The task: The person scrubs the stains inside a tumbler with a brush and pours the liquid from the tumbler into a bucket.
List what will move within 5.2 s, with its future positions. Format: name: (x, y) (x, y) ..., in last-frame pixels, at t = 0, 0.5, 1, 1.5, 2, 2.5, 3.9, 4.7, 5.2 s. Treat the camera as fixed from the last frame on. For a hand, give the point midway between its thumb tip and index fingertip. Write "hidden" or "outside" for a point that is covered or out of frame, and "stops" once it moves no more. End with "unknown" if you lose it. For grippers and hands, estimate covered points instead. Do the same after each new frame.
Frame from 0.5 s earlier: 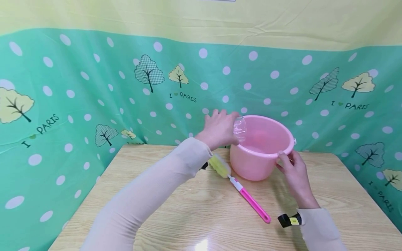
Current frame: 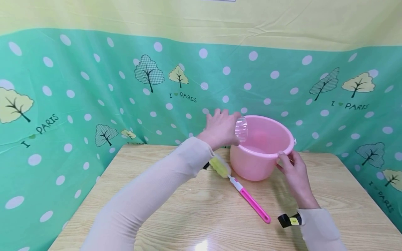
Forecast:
clear glass tumbler: (239, 128) (239, 129) (235, 129) (229, 129) (224, 129) (219, 130) (210, 149) (205, 157) (203, 159)
left hand: (238, 130) (238, 130) (235, 129) (230, 128) (226, 130) (220, 132) (209, 150) (205, 158) (201, 161)

